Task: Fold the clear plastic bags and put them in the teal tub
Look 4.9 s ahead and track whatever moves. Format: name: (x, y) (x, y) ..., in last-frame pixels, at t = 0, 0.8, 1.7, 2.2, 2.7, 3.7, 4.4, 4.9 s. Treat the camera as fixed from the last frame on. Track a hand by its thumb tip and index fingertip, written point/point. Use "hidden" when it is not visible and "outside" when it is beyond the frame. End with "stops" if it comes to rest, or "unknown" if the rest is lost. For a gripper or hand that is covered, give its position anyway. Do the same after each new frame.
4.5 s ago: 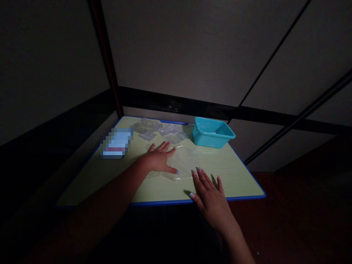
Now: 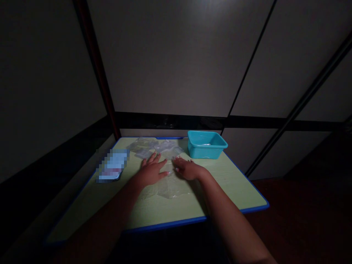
clear plastic bag: (167, 181) (168, 181) (175, 178) (173, 178) (171, 178) (172, 172) stops
left hand: (168, 172)/(168, 160) (169, 175)/(169, 161) (176, 181)/(178, 164) unknown
right hand: (176, 169)/(171, 160) (174, 173)/(169, 163) (201, 207)/(193, 194) (181, 218)/(176, 201) (173, 219)/(168, 200) (178, 193)/(170, 190) (177, 185)/(171, 188) (188, 191)/(186, 176)

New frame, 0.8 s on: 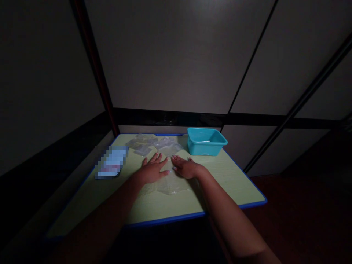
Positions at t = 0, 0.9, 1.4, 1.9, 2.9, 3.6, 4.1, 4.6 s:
clear plastic bag: (167, 177) (174, 175) (172, 175) (171, 174) (171, 169) stops
left hand: (169, 171)/(169, 158) (176, 178)/(178, 160) unknown
right hand: (174, 170)/(168, 159) (200, 203)/(193, 191) (180, 214)/(176, 197) (173, 215)/(168, 196) (178, 190)/(170, 186) (177, 182)/(171, 184) (188, 187)/(186, 173) (195, 181)/(193, 176)

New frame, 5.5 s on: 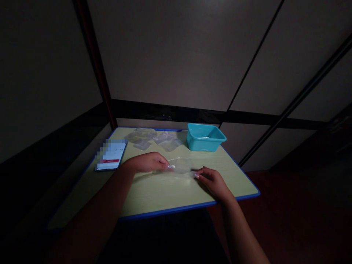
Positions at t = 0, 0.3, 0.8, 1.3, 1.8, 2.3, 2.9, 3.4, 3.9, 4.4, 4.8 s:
right hand: (195, 175)/(195, 177) (196, 173)/(195, 168) (197, 175)/(196, 161) (195, 176)/(194, 166) (196, 173)/(196, 176) (197, 173)/(196, 174) (196, 169)/(195, 168) (193, 161)/(196, 165) stops

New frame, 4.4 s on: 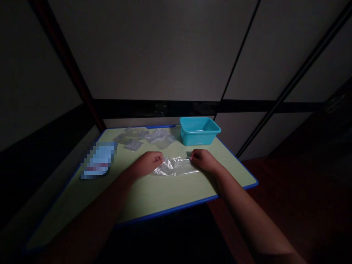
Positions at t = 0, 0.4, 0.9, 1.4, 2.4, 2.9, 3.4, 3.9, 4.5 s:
left hand: (163, 161)/(161, 165) (164, 160)/(162, 164) (166, 160)/(161, 164) (166, 160)/(162, 163) (168, 156)/(166, 159) stops
right hand: (191, 158)/(192, 160) (191, 157)/(191, 158) (190, 156)/(191, 158) (190, 156)/(192, 158) (193, 157)/(194, 158) (193, 157)/(193, 157) (193, 157)/(189, 153) stops

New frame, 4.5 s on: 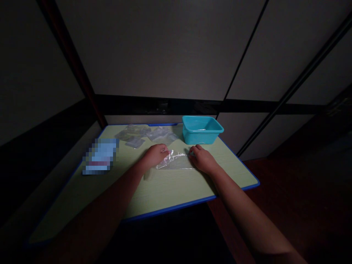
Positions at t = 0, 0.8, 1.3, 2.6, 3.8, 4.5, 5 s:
left hand: (170, 152)/(167, 155) (200, 187)/(196, 159) (192, 175)/(186, 158) (161, 148)/(160, 147) (184, 169)/(174, 153) (188, 168)/(183, 153) (170, 159)/(163, 146)

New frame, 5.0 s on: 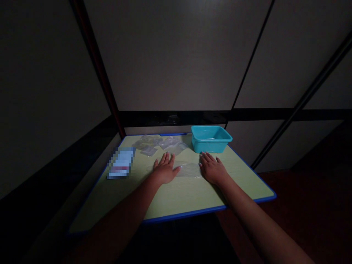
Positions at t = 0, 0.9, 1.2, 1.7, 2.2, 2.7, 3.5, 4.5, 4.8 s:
left hand: (180, 167)/(174, 155) (185, 172)/(184, 160) (180, 167)/(183, 157) (178, 168)/(180, 159) (181, 169)/(182, 157) (180, 170)/(183, 161) (183, 171)/(183, 159) (185, 174)/(182, 160) (181, 167)/(182, 156)
right hand: (201, 164)/(200, 155) (201, 161)/(201, 153) (184, 173)/(187, 158) (179, 185)/(185, 166) (192, 183)/(196, 166) (198, 174)/(200, 162) (199, 177)/(199, 161) (201, 172)/(203, 161) (204, 170)/(207, 158)

